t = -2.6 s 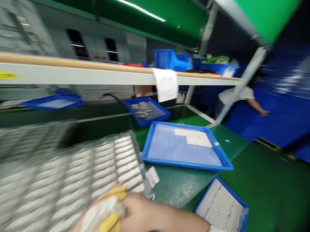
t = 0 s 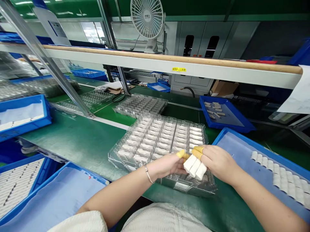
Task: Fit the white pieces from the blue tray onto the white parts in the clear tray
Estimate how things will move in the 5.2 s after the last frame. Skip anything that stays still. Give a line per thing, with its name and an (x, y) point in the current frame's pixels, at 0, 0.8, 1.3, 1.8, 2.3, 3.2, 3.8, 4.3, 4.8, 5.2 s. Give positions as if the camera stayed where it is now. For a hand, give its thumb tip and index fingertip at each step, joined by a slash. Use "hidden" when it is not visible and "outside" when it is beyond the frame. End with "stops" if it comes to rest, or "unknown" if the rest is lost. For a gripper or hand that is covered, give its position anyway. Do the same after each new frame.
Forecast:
stack of white curved pieces: (195, 166) (189, 161) (191, 162) (188, 162) (188, 167) (177, 164) (160, 149) (162, 151) (172, 163) (172, 164)
white curved piece: hidden hidden hidden hidden hidden (192, 171) (182, 165) (174, 168) hidden hidden
left hand: (188, 154)/(195, 158) (197, 175)/(194, 167) (197, 176)/(194, 168) (195, 175)/(191, 169) (195, 173)/(195, 167) (183, 166)/(183, 163) (168, 151)/(167, 147) (170, 155)/(168, 150) (178, 171)/(180, 162) (180, 170)/(181, 165)
right hand: (198, 158)/(194, 157) (202, 158)/(194, 153) (192, 166)/(193, 153) (202, 153)/(196, 151) (200, 168)/(196, 159) (195, 176)/(190, 170) (186, 168)/(186, 167) (181, 165)/(181, 172) (185, 165)/(184, 158) (185, 168)/(183, 160)

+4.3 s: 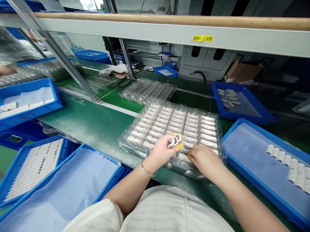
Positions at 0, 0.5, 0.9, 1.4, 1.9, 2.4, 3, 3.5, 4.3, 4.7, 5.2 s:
stack of white curved pieces: (174, 140) (185, 153) (184, 154) (181, 150) (179, 152) (167, 139) (179, 146) (183, 153) hidden hidden hidden
white curved piece: hidden (197, 153) (198, 155) (199, 152) (198, 157) (197, 146) (191, 151) hidden hidden hidden hidden
left hand: (183, 145)/(181, 139) (192, 161)/(193, 153) (193, 161)/(194, 156) (194, 160)/(192, 147) (186, 155)/(187, 152) (181, 142)/(178, 135) (185, 151)/(184, 146) (190, 160)/(191, 152) (189, 153)/(189, 148) (186, 154)/(189, 153) (179, 149)/(185, 145)
right hand: (193, 155)/(193, 161) (200, 157)/(198, 149) (200, 159)/(198, 151) (209, 158)/(207, 148) (208, 161)/(202, 153) (199, 149)/(199, 149) (193, 153)/(191, 148) (202, 154)/(198, 152) (204, 156)/(201, 148) (207, 157)/(200, 150) (196, 156)/(195, 154)

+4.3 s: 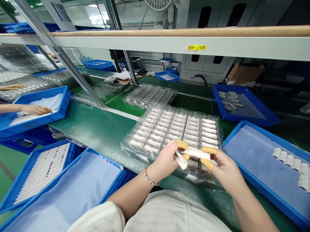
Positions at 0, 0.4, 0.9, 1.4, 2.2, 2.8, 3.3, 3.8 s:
white curved piece: (197, 153) (198, 155) (193, 151) (190, 147) hidden hidden hidden (194, 145)
white curved piece: (181, 160) (181, 164) (177, 162) (173, 148) (192, 152) (196, 149) (193, 149) (204, 142)
left hand: (188, 156)/(188, 151) (185, 157)/(188, 156) (178, 152)/(184, 148) (173, 146)/(178, 142) (186, 158)/(187, 152) (192, 153)/(189, 152) unknown
right hand: (203, 159)/(201, 151) (206, 160)/(199, 154) (195, 159)/(194, 157) (195, 148)/(197, 148) (195, 155)/(193, 154) (206, 148)/(200, 151) (197, 157)/(202, 154) (206, 149)/(208, 144)

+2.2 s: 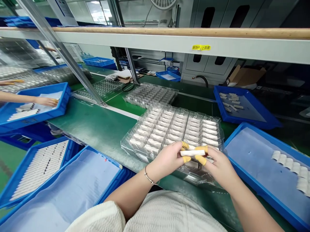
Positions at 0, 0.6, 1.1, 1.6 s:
white curved piece: (193, 153) (197, 150) (194, 150) (205, 143)
left hand: (187, 159)/(187, 153) (193, 154)/(190, 152) unknown
right hand: (196, 156)/(194, 155) (208, 150)/(201, 152) (198, 158)/(203, 155) (207, 150)/(209, 145)

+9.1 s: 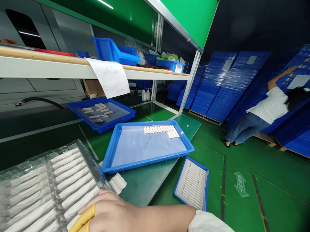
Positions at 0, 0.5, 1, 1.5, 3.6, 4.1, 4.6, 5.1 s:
stack of white curved pieces: hidden outside outside outside (136, 216) (112, 217) outside (110, 221)

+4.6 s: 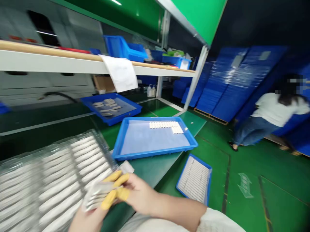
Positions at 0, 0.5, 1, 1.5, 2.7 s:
stack of white curved pieces: (98, 195) (121, 191) (124, 192) (118, 200) outside
right hand: (116, 194)/(116, 187) (127, 193)/(122, 193) (128, 194)/(123, 195) (126, 198)/(123, 185) (87, 202)/(80, 199)

